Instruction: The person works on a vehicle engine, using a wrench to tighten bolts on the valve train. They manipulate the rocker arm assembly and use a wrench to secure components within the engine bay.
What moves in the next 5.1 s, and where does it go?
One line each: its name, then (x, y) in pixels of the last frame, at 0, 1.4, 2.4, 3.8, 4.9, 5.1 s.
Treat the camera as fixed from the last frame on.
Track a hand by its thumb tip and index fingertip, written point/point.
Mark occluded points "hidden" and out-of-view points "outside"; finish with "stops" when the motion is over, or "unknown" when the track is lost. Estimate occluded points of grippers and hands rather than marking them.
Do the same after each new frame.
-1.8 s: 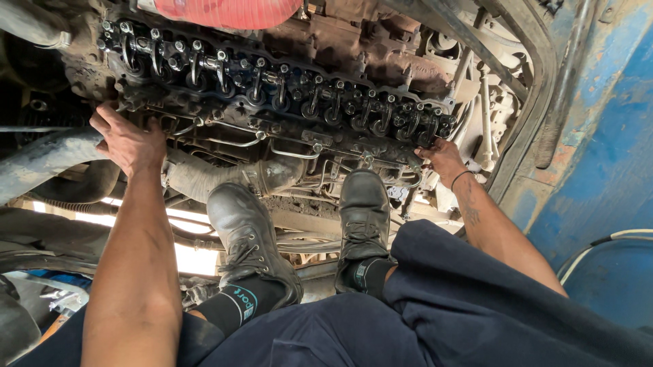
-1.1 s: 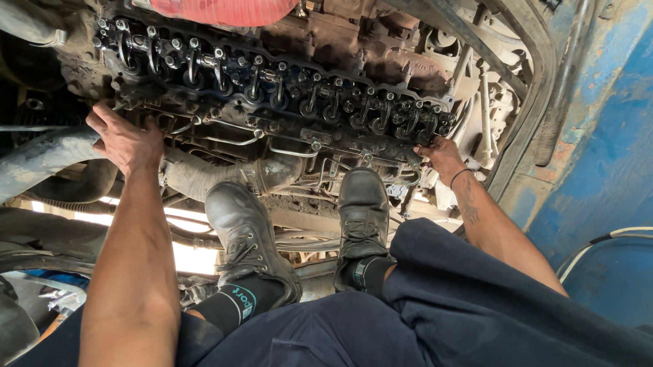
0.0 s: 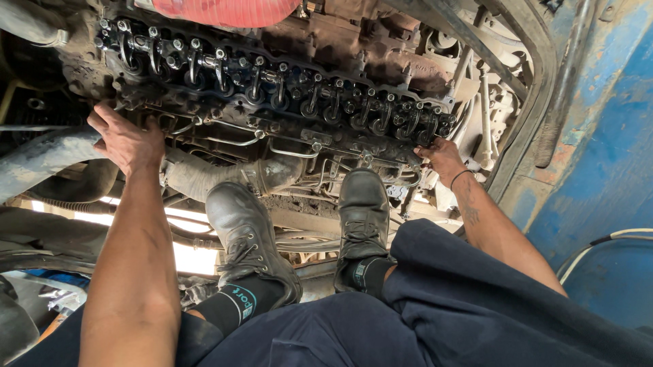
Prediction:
right hand: (416, 150)/(421, 145) (417, 149)/(420, 145) (417, 149)/(420, 144) (426, 136)/(436, 143) (402, 130)/(416, 138) (406, 127)/(419, 136)

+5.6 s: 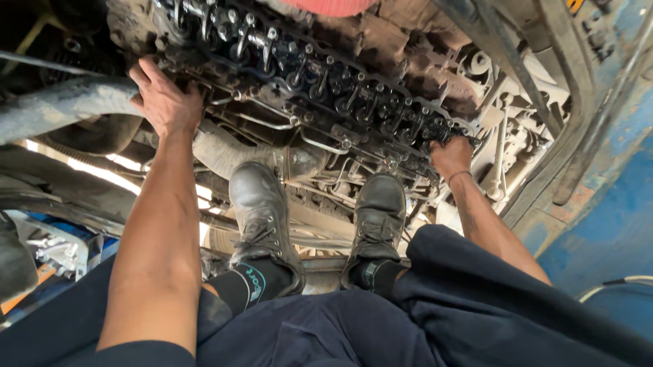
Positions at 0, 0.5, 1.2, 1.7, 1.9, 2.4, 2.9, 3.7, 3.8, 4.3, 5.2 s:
left hand: (193, 86)/(149, 60) (196, 84)/(152, 58) (197, 80)/(151, 53) (200, 80)/(152, 53) (209, 80)/(151, 47) (198, 73)/(174, 50) (374, 139)/(361, 119) (410, 37)/outside (404, 34)/outside (412, 47)/outside (383, 77)/(379, 5)
right hand: (432, 142)/(443, 154) (433, 141)/(442, 154) (450, 150)/(461, 157) (448, 152)/(460, 157) (451, 155)/(461, 162) (460, 147)/(473, 150) (463, 173)/(468, 175) (637, 211)/outside (582, 223)/(607, 211) (470, 263)/(481, 240) (493, 268)/(513, 251)

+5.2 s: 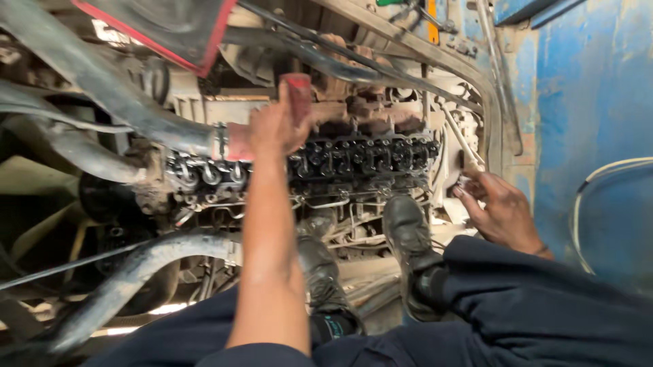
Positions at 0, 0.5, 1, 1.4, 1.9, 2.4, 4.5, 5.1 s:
silver ring wrench: (425, 15) (425, 15) (425, 15) (425, 15) (425, 15) (425, 15) hidden (482, 70)
left hand: (312, 120)/(282, 80) (319, 99)/(277, 46) (325, 12)/outside (289, 49)/(258, 7) (272, 170)/(254, 149) (281, 177)/(264, 155) (189, 177)/(165, 166) (188, 160)/(165, 170)
right hand: (461, 194)/(466, 174) (466, 207)/(468, 185) (441, 147)/(445, 135) (413, 26)/(417, 17) outside outside unknown

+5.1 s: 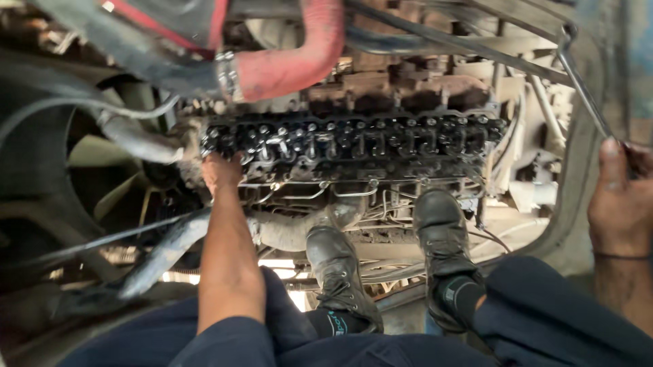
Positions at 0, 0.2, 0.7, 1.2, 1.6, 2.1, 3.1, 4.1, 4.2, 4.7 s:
silver ring wrench: (588, 100) (530, 121) (425, 161) (434, 162) (434, 164) (449, 161) (429, 165) (397, 158) (396, 158) (391, 162)
right hand: (608, 153)/(610, 156) (556, 155)/(556, 159) (448, 177)/(456, 172) (453, 178)/(460, 169) (454, 180)/(462, 172) (467, 177)/(479, 174) (448, 180)/(455, 172) (420, 169)/(426, 162) (420, 169)/(427, 162) (416, 173)/(419, 163)

